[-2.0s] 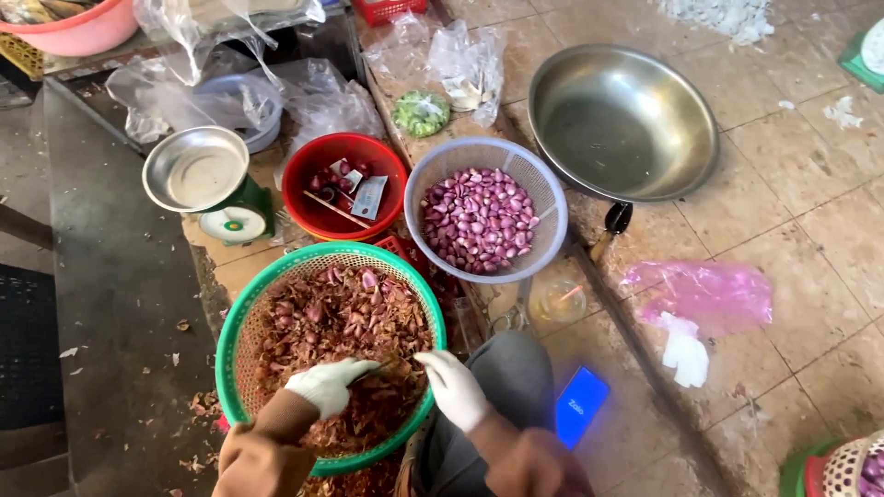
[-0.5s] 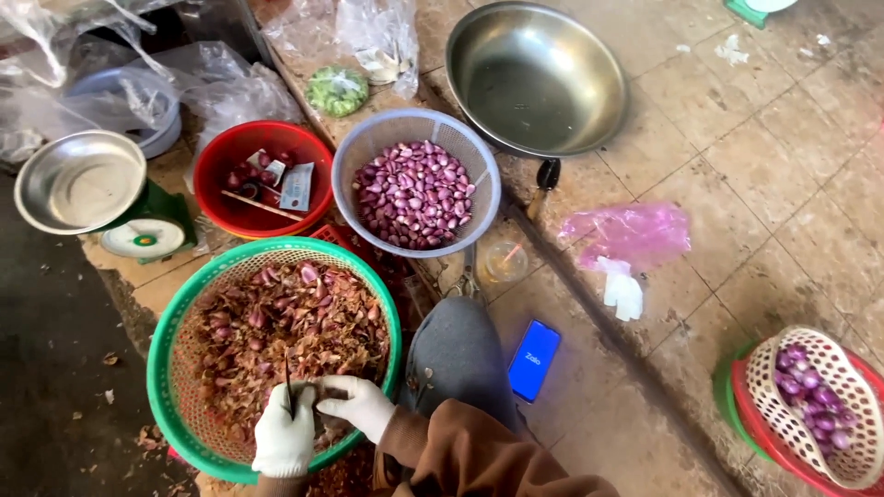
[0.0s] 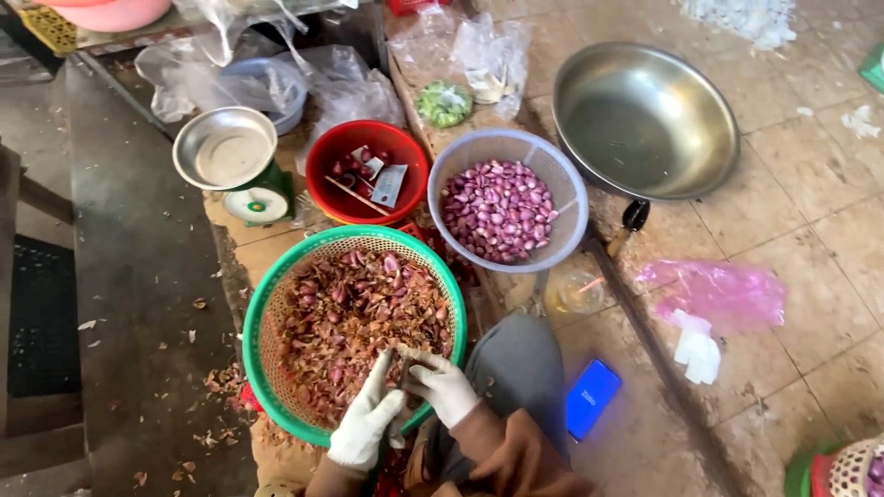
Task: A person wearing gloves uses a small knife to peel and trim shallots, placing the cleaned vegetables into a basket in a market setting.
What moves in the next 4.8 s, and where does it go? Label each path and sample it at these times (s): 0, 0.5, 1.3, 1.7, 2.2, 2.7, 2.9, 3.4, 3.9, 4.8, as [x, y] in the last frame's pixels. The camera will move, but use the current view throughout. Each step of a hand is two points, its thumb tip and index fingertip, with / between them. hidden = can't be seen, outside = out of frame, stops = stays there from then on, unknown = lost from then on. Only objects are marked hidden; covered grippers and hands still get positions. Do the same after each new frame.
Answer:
small knife with green handle: [388, 384] [402, 383] [370, 419] [401, 400] [393, 429] [355, 416] [361, 414] [356, 420] stops
shallot: [398, 366] [411, 371] [407, 373] [414, 380] [406, 383] [376, 388] stops
left hand: [399, 393]/[389, 356] [407, 390]/[402, 370] [374, 376]/[371, 355] [404, 411]/[402, 373] [404, 406]/[396, 366] [358, 385]/[349, 348] [363, 382]/[350, 348] [360, 387]/[347, 353] stops
right hand: [413, 368]/[405, 351] [412, 370]/[416, 362] [415, 371]/[409, 359] [411, 384]/[407, 367] [408, 381]/[403, 363] [575, 395]/[576, 380] [613, 407]/[622, 396] [612, 361]/[634, 382] [593, 390]/[620, 379] [596, 391]/[621, 383]

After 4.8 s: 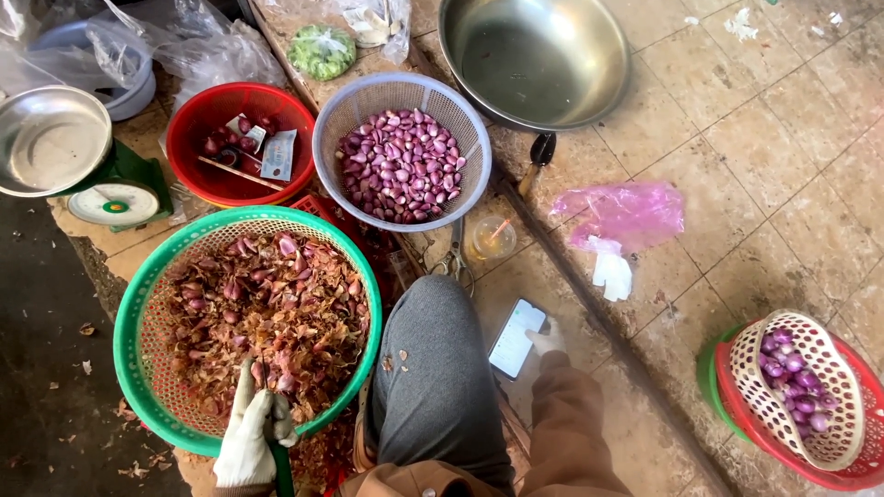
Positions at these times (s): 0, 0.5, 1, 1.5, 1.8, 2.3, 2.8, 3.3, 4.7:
small knife with green handle: [271, 425] [272, 426] [274, 425] [276, 426] [272, 429] [306, 437] [309, 433] [326, 424] [310, 405]
shallot: [285, 382] [285, 383] [285, 384] [286, 383] [285, 384] [310, 383] [321, 385] [331, 390] [316, 381]
left hand: [265, 391]/[246, 358] [266, 392]/[247, 358] [270, 391]/[252, 354] [271, 393]/[250, 359] [267, 394]/[247, 358] [307, 413]/[306, 361] [303, 411]/[320, 370] [327, 420]/[319, 376] [307, 408]/[302, 373]
right hand: [526, 331]/[549, 318] [521, 337]/[548, 321] [517, 350]/[543, 333] [512, 351]/[543, 333] [528, 350]/[550, 332] [335, 384]/[326, 343] [328, 385]/[322, 371] [330, 390]/[335, 377] [319, 387]/[312, 355]

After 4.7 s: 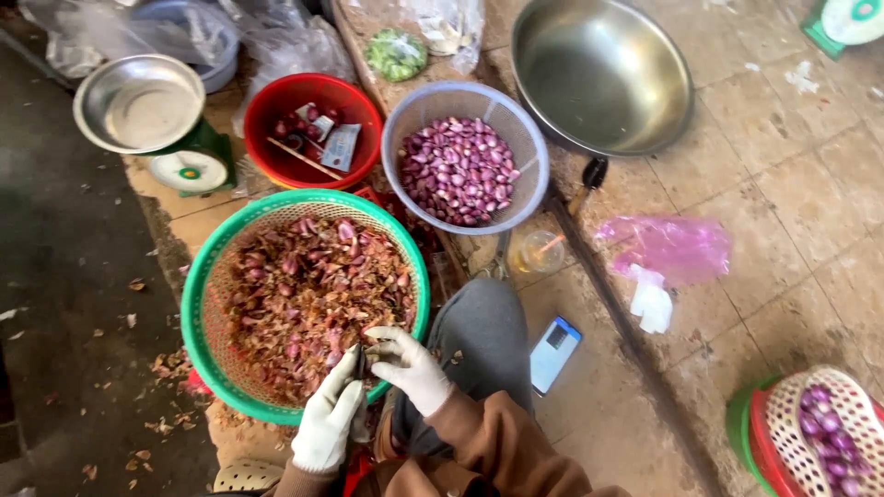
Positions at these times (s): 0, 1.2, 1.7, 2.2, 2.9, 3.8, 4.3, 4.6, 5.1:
small knife with green handle: [359, 381] [360, 399] [344, 419] [361, 399] [346, 415] [362, 389] [346, 428] [342, 412] [350, 408]
left hand: [358, 384]/[354, 350] [365, 389]/[360, 349] [344, 380]/[352, 382] [369, 396]/[366, 351] [351, 382]/[354, 344] [370, 386]/[363, 351] [352, 381]/[361, 375] [350, 380]/[350, 344] [355, 382]/[350, 344]
right hand: [372, 365]/[368, 333] [383, 358]/[381, 343] [380, 366]/[367, 355] [386, 362]/[381, 345] [382, 359]/[383, 344] [384, 370]/[385, 363] [379, 354]/[379, 346] [389, 353]/[383, 338] [384, 361]/[382, 348]

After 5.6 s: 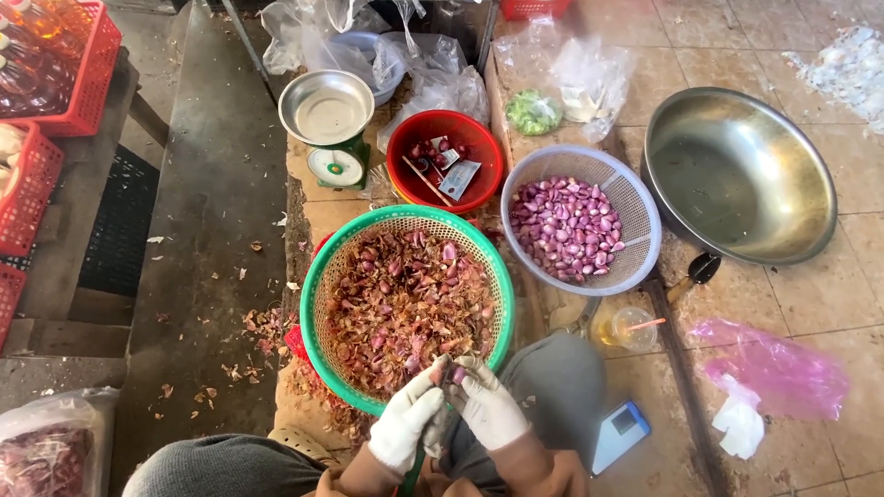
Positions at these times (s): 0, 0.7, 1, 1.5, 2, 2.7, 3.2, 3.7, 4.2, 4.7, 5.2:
small knife with green handle: [430, 413] [438, 412] [436, 418] [434, 414] [442, 410] [443, 399] [413, 411] [361, 352] [358, 353] [397, 360] [399, 361]
left hand: [444, 393]/[449, 358] [450, 412]/[451, 368] [447, 407]/[452, 364] [448, 390]/[451, 379] [453, 409]/[450, 362] [451, 399]/[451, 381] [432, 395]/[420, 347] [366, 356]/[374, 331] [364, 343]/[351, 316] [406, 359]/[400, 323] [409, 351]/[406, 334]
right hand: [463, 379]/[462, 361] [460, 393]/[468, 372] [466, 387]/[470, 366] [461, 388]/[464, 364] [467, 378]/[467, 362] [453, 391]/[454, 368] [472, 360]/[466, 337] [456, 316]/[451, 318] [426, 284]/[422, 280] [415, 329]/[409, 314] [417, 335]/[421, 324]

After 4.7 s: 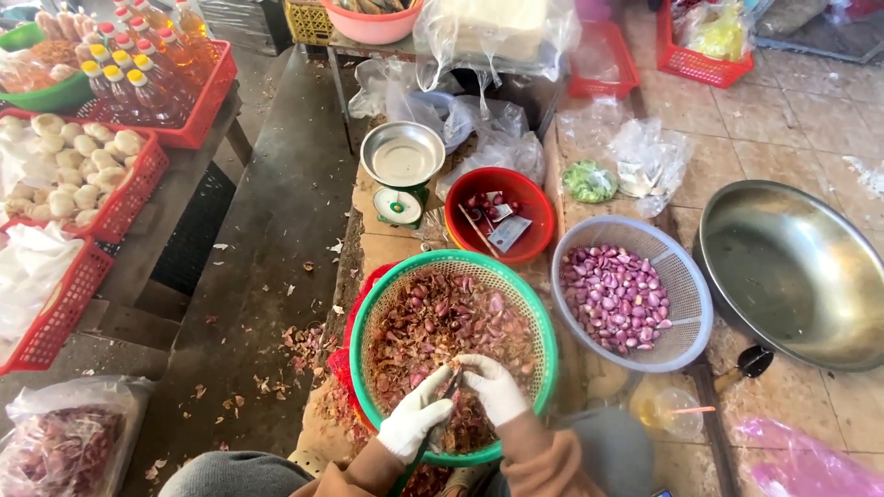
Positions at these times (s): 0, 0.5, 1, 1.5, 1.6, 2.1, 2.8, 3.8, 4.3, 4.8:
small knife with green handle: [442, 402] [444, 404] [437, 428] [446, 405] [433, 425] [448, 401] [441, 412] [450, 406] [433, 426] [433, 424]
shallot: [457, 369] [459, 376] [453, 373] [460, 380] [453, 384] [466, 381] stops
left hand: [453, 403]/[447, 366] [457, 395]/[453, 378] [456, 397]/[461, 390] [458, 402]/[457, 374] [450, 389]/[453, 382] [454, 410]/[456, 371] [454, 407]/[452, 365] [457, 412]/[457, 370] [449, 405]/[458, 371] [450, 398]/[449, 364]
right hand: [460, 374]/[456, 358] [459, 380]/[464, 370] [460, 378]/[455, 358] [461, 384]/[464, 372] [455, 390]/[454, 374] [464, 389]/[459, 366] [465, 386]/[460, 365] [463, 392]/[461, 368] [468, 386]/[463, 373] [463, 389]/[459, 378]

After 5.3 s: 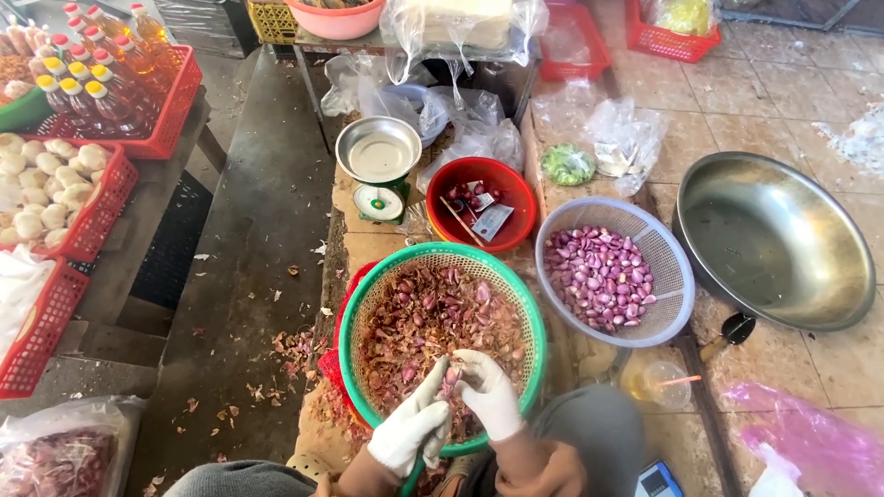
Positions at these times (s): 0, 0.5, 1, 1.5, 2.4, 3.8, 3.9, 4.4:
small knife with green handle: [430, 421] [430, 422] [428, 420] [428, 420] [434, 421] [441, 407] [442, 413] [441, 400]

